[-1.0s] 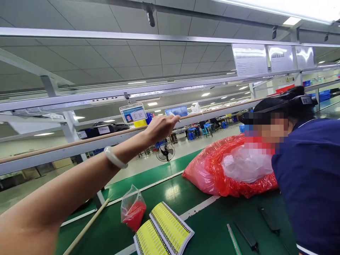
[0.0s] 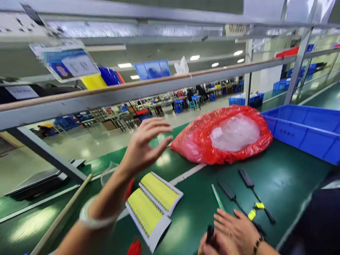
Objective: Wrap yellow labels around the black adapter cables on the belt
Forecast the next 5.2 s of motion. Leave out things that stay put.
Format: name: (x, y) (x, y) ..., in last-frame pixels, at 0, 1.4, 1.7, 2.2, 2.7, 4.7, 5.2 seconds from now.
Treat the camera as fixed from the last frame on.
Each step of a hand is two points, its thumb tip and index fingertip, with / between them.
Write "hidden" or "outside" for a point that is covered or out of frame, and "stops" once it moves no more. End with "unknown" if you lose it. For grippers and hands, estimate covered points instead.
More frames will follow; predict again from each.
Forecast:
black adapter with cable: (210, 236) hidden (206, 202) stops
yellow label: hidden hidden hidden hidden (159, 237) (161, 220) outside
left hand: (169, 134)/(171, 129) outside (172, 248)/(167, 226) (171, 251)/(165, 228) outside outside outside

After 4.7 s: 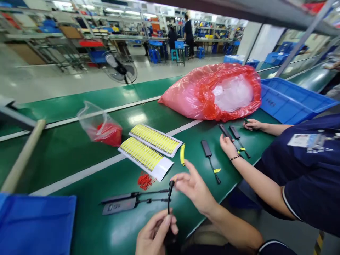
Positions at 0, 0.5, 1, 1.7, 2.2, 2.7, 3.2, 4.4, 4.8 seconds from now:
black adapter with cable: (170, 235) (172, 236) (171, 235) (168, 230) (164, 227) (164, 229) (168, 225) (168, 228) (170, 228)
yellow label: (182, 154) (168, 213) (163, 210) (163, 220) (168, 216) (166, 216) (168, 217) stops
left hand: (170, 214)/(170, 207) (168, 213)/(166, 201) (173, 214)/(172, 206) (172, 215)/(159, 197) (159, 223)/(158, 226) (153, 222)/(156, 226) (157, 219)/(158, 226) stops
right hand: (179, 181)/(185, 159) (167, 209)/(177, 203) (164, 207)/(176, 201) (168, 211)/(171, 212) (172, 208)/(175, 210) (171, 211)/(175, 212) (175, 214)/(176, 216) (176, 217)/(175, 220) (179, 215)/(179, 211)

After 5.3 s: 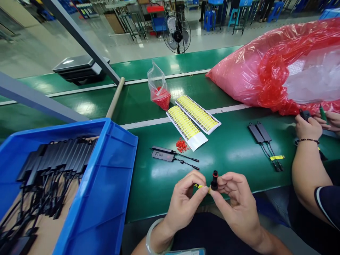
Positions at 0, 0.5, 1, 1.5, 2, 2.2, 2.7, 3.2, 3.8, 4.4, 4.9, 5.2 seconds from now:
black adapter with cable: (209, 194) (239, 152) (244, 133) stops
black adapter with cable: (163, 156) (163, 156) (163, 156) (163, 156) (163, 156) (161, 154) (190, 193) (206, 206) (204, 206) (202, 198) (199, 192) (204, 188)
yellow label: (202, 187) (236, 146) (242, 153) (246, 158) stops
yellow label: hidden hidden hidden hidden (210, 144) (224, 139) (213, 138) (234, 133) (201, 178) (200, 179) (202, 189) (203, 186)
left hand: (208, 189)/(206, 193) (162, 168)/(164, 176) (189, 161)/(189, 159) (206, 157)/(203, 142) (188, 158)/(192, 152) (175, 160)/(180, 161) (195, 169)/(199, 169) (212, 185)/(214, 185) (204, 181)/(206, 176) (205, 185)/(208, 183) (206, 188)/(209, 188) (199, 190)/(200, 187)
right hand: (213, 190)/(220, 179) (245, 145)/(238, 141) (222, 145)/(218, 144) (196, 131)/(197, 127) (220, 146)/(217, 145) (230, 147)/(231, 148) (204, 167)/(212, 144) (219, 156)/(232, 137) (207, 178)/(213, 177) (204, 177)/(211, 176) (207, 182)/(209, 182) (209, 183)/(212, 186)

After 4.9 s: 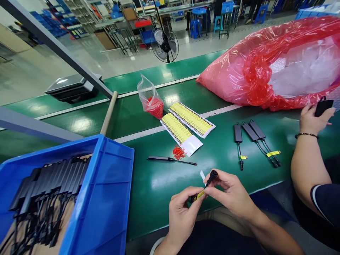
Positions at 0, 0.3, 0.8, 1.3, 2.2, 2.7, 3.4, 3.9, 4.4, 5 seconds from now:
black adapter with cable: (195, 199) (200, 195) (196, 196) (197, 198) (197, 199) (198, 201) (219, 163) (230, 134) stops
yellow label: (199, 196) (199, 192) (200, 190) (199, 188) (199, 189) (199, 188) (214, 145) (235, 162) hidden hidden
yellow label: hidden hidden hidden hidden hidden hidden hidden hidden (190, 128) (208, 136)
left hand: (204, 194)/(207, 194) (196, 197)/(196, 194) (189, 190)/(191, 193) (188, 187)/(189, 191) (190, 188)/(190, 192) (189, 187)/(188, 191) (165, 175)/(167, 186) (194, 162)/(194, 158) (192, 147)/(184, 132) (174, 162)/(174, 162)
right hand: (203, 188)/(206, 187) (205, 188)/(208, 191) (205, 188)/(209, 192) (203, 189)/(208, 192) (205, 189)/(209, 193) (206, 188)/(210, 179) (222, 147)/(216, 145) (215, 151)/(211, 152) (189, 135)/(188, 132) (215, 141)/(215, 141)

